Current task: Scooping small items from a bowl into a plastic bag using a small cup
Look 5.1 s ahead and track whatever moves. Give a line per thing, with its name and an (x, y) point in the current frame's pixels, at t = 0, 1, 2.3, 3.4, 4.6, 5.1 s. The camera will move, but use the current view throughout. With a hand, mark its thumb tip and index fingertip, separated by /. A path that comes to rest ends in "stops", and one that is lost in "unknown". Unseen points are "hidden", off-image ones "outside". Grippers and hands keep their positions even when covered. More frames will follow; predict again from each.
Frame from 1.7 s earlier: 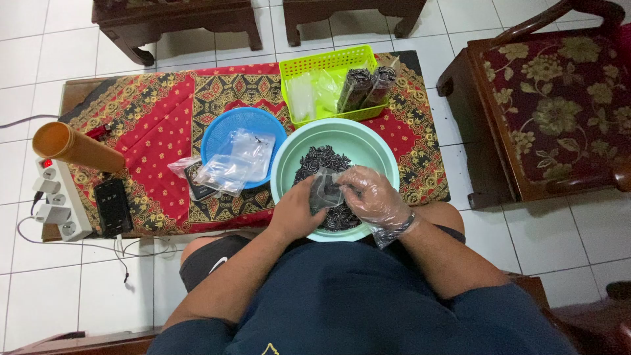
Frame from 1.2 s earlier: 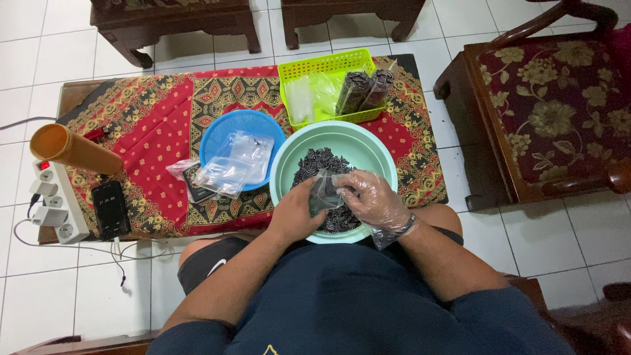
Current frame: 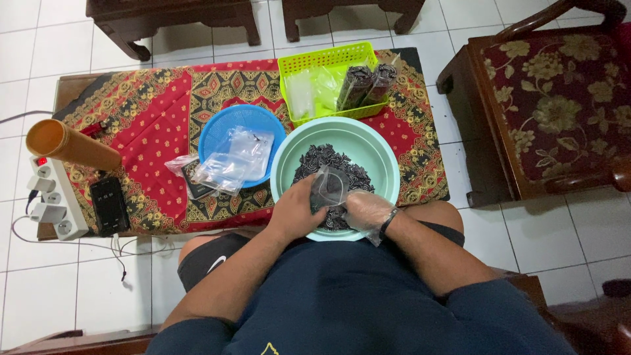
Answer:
right hand: (344, 216)/(352, 216) (347, 181)/(342, 178) (346, 176)/(342, 172) (340, 222)/(352, 218) (358, 180)/(343, 174) (344, 185)/(340, 179)

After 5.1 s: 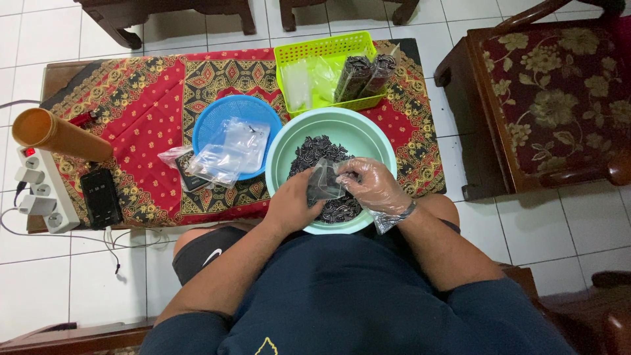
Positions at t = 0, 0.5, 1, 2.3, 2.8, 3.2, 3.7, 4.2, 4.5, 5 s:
right hand: (341, 178)/(337, 172) (341, 178)/(337, 168) (345, 175)/(341, 172) (337, 208)/(347, 206) (360, 160)/(354, 158) (345, 169)/(343, 163) (344, 171)/(342, 165) (339, 171)/(339, 166) (353, 160)/(348, 159) (347, 211)/(352, 211)

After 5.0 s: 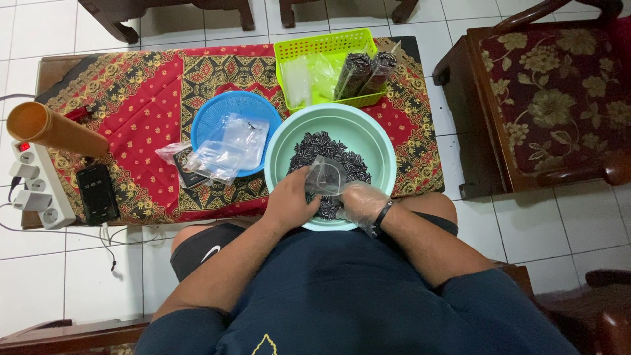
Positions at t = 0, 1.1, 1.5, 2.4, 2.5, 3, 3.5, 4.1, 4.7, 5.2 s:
right hand: (346, 208)/(352, 208) (356, 160)/(356, 157) (339, 167)/(342, 163) (337, 176)/(339, 173) (342, 169)/(343, 169) (333, 209)/(338, 197) (341, 206)/(347, 210) (351, 162)/(348, 161) (342, 172)/(339, 165) (342, 173)/(342, 169)

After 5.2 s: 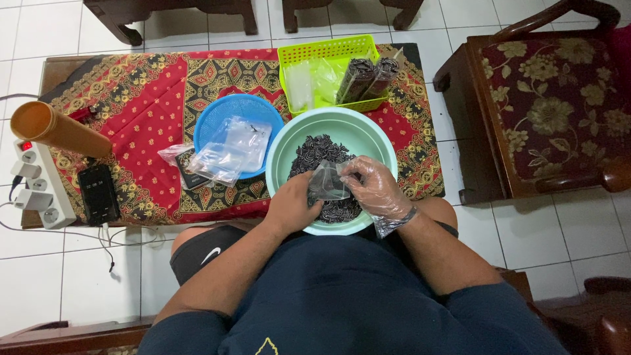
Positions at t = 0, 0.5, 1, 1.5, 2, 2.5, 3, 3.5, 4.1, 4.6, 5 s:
right hand: (344, 177)/(344, 174) (343, 177)/(342, 171) (345, 187)/(342, 183) (340, 210)/(344, 210) (344, 214)/(348, 214) (339, 197)/(336, 194) (343, 180)/(344, 173) (343, 180)/(343, 176) (348, 180)/(339, 178) (352, 163)/(348, 168) (330, 209)/(335, 204)

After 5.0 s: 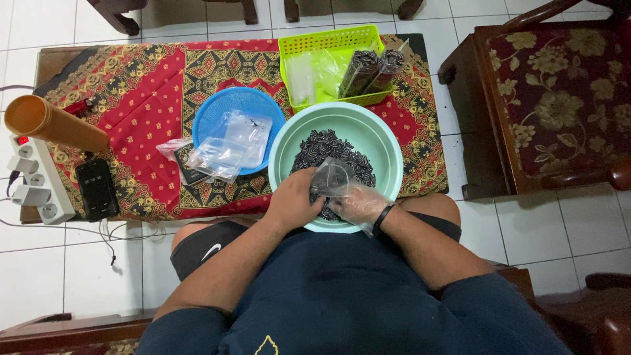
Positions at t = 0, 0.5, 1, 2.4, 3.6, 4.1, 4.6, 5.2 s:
right hand: (332, 206)/(336, 201) (334, 213)/(340, 204) (345, 187)/(342, 187) (344, 174)/(343, 169) (345, 208)/(338, 206) (362, 161)/(354, 153) (346, 172)/(344, 168) (353, 169)/(343, 168)

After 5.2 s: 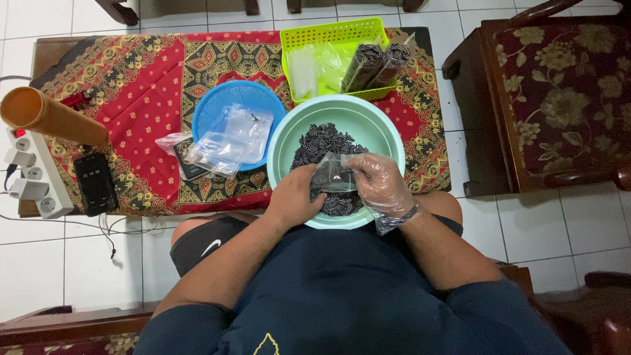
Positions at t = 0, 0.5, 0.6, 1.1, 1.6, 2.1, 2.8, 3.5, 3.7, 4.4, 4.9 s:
right hand: (355, 167)/(346, 165) (361, 159)/(354, 159) (369, 153)/(362, 155) (339, 200)/(336, 187) (345, 207)/(347, 203) (341, 215)/(345, 207) (350, 187)/(340, 184) (362, 157)/(359, 157) (341, 190)/(343, 190) (334, 202)/(332, 198) (354, 174)/(350, 173)

